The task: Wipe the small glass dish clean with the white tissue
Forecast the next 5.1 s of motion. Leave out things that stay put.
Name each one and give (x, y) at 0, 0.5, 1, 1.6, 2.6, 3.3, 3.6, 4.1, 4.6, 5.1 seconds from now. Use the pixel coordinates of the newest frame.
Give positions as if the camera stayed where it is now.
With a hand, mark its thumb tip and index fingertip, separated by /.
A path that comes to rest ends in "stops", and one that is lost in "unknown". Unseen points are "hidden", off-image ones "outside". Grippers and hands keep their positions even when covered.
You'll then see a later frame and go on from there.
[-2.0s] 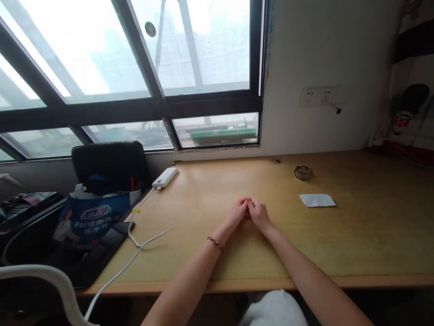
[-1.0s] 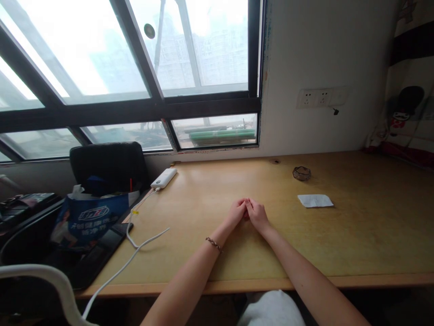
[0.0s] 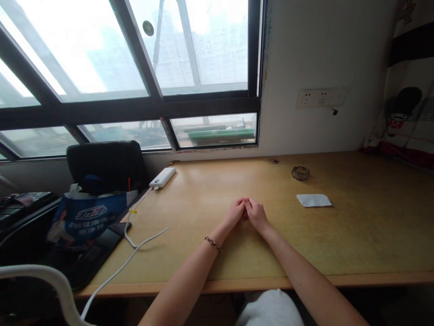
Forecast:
small glass dish: (300, 173) (300, 173) (300, 173) (300, 173) (300, 173) (300, 173) (300, 173) (300, 171) (268, 169) (202, 182)
white tissue: (314, 200) (314, 200) (314, 200) (314, 200) (316, 200) (272, 203) (264, 204) (259, 204) (265, 204) (261, 208)
left hand: (250, 201)/(249, 207) (249, 201)/(249, 208) (249, 201)/(249, 208) (249, 201)/(249, 208) (250, 208)/(250, 212) (284, 188)/(284, 191) (313, 179)/(311, 175) (300, 178)/(303, 175) (273, 178)/(269, 174) (204, 186)/(203, 184)
right hand: (246, 200)/(244, 207) (246, 200)/(244, 207) (246, 200)/(244, 207) (246, 200)/(244, 207) (293, 193)/(292, 197) (262, 211)/(254, 203) (252, 218)/(247, 212) (250, 220)/(244, 210) (255, 220)/(248, 210) (254, 222)/(247, 210)

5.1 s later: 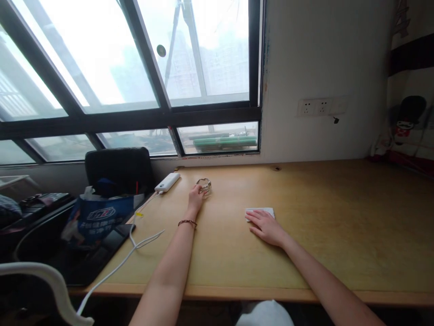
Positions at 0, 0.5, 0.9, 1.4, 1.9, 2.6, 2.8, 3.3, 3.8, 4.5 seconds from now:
white tissue: (260, 214) (260, 214) (260, 214) (260, 214) (247, 216) (197, 211) stops
left hand: (205, 191)/(205, 189) (202, 192)/(202, 189) (204, 192)/(204, 189) (211, 188)/(210, 181) (264, 229)/(263, 223) (209, 211)/(207, 213) (208, 212)/(206, 212) (224, 201)/(228, 201) (249, 203)/(257, 210) (252, 203)/(258, 211)

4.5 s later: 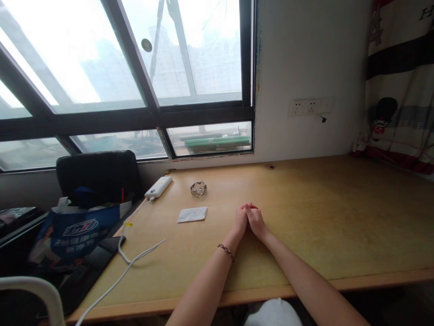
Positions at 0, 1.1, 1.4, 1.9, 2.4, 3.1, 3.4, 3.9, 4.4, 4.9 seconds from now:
white tissue: (193, 215) (193, 215) (193, 215) (193, 215) (193, 215) (247, 201) (248, 203) (253, 197) (254, 198) (253, 203)
left hand: (252, 203)/(258, 211) (252, 203)/(258, 210) (252, 204)/(257, 210) (253, 204)/(258, 211) (239, 202)/(235, 199) (255, 215)/(259, 210) (247, 208)/(249, 206) (252, 208)/(254, 199) (254, 204)/(249, 196) (249, 203)/(249, 200)
right hand: (247, 206)/(242, 220) (246, 206)/(240, 218) (246, 206)/(241, 218) (246, 206)/(241, 219) (249, 204)/(249, 220) (258, 202)/(255, 204) (255, 204)/(252, 203) (252, 201)/(251, 200) (259, 198)/(254, 199) (255, 201)/(254, 202)

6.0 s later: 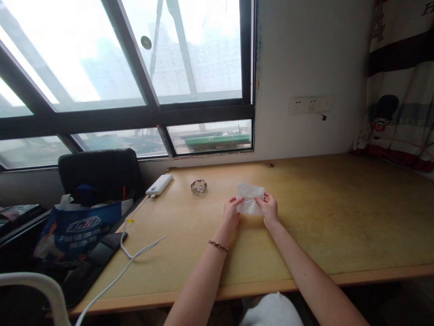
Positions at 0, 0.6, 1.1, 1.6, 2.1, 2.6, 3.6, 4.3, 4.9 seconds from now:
small glass dish: (199, 187) (199, 187) (199, 187) (198, 187) (233, 189) (248, 195) (244, 197) (249, 201) (251, 200)
white tissue: (250, 199) (248, 200) (251, 200) (242, 209) (248, 201) (253, 200) (252, 203) (255, 204) (256, 206)
left hand: (243, 198)/(242, 197) (243, 200)/(243, 196) (217, 193)/(218, 193) (204, 193)/(203, 187) (240, 198)/(242, 194) (253, 207)/(240, 192) (251, 206)/(239, 197) (253, 209)/(245, 197) (255, 210)/(249, 196)
right hand: (256, 197)/(261, 193) (256, 197)/(255, 194) (254, 200)/(255, 199) (247, 202)/(246, 205) (255, 194)/(251, 194) (256, 193)/(253, 193) (252, 198)/(249, 199) (255, 198)/(255, 198) (254, 199)/(255, 207)

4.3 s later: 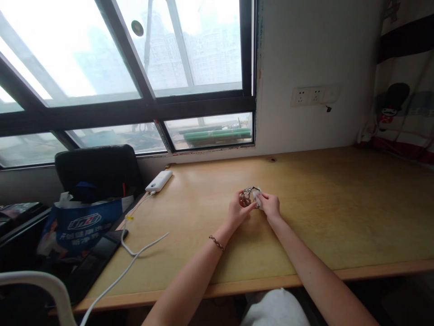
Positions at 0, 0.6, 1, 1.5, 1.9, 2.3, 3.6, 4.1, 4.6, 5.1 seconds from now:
white tissue: (258, 200) (259, 202) (257, 206) (256, 208) (256, 212) (254, 210) (255, 208) (257, 204) (255, 209) (258, 207)
left hand: (255, 204)/(247, 192) (257, 205)/(251, 191) (255, 203)/(253, 195) (239, 192)/(248, 198) (253, 203)/(253, 197) (243, 194)/(251, 197) (254, 205)/(254, 197) (249, 199)/(251, 200) (249, 200)/(252, 202) (251, 201)/(253, 198)
right hand: (257, 193)/(256, 193) (256, 195)/(256, 202) (253, 197)/(254, 203) (255, 192)/(255, 202) (251, 198)/(249, 202) (255, 194)/(256, 197) (253, 198)/(253, 197) (260, 192)/(259, 193) (255, 196)/(252, 201) (260, 192)/(258, 199)

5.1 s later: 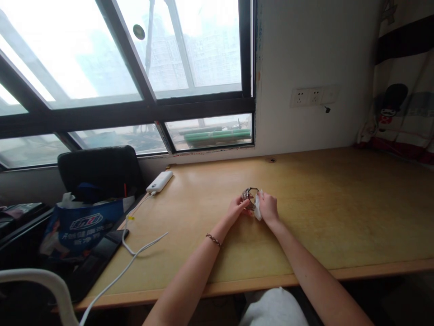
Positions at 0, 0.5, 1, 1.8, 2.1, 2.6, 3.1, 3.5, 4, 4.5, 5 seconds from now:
small glass dish: (251, 198) (249, 200) (250, 199) (248, 201) (251, 197) (249, 208) (251, 201) (262, 190) (253, 191) (247, 195) (247, 192)
white tissue: (258, 207) (256, 212) (256, 212) (256, 209) (258, 209) (259, 213) (256, 214) (257, 204) (247, 199) (239, 195) (242, 198)
left hand: (250, 201)/(253, 198) (243, 195)/(251, 203) (244, 195)/(251, 200) (245, 197)/(251, 206) (255, 206)/(255, 202) (250, 204)/(249, 213) (243, 195)/(249, 201) (254, 205)/(253, 204) (250, 199)/(253, 205) (243, 199)/(241, 198) (250, 197)/(251, 206)
right hand: (259, 192)/(258, 199) (250, 198)/(254, 205) (250, 199)/(247, 202) (253, 195)/(253, 197) (255, 198)/(255, 204) (250, 201)/(250, 194) (252, 198)/(252, 202) (258, 195)/(259, 195) (252, 197)/(251, 200) (247, 197)/(247, 198) (247, 199)/(250, 198)

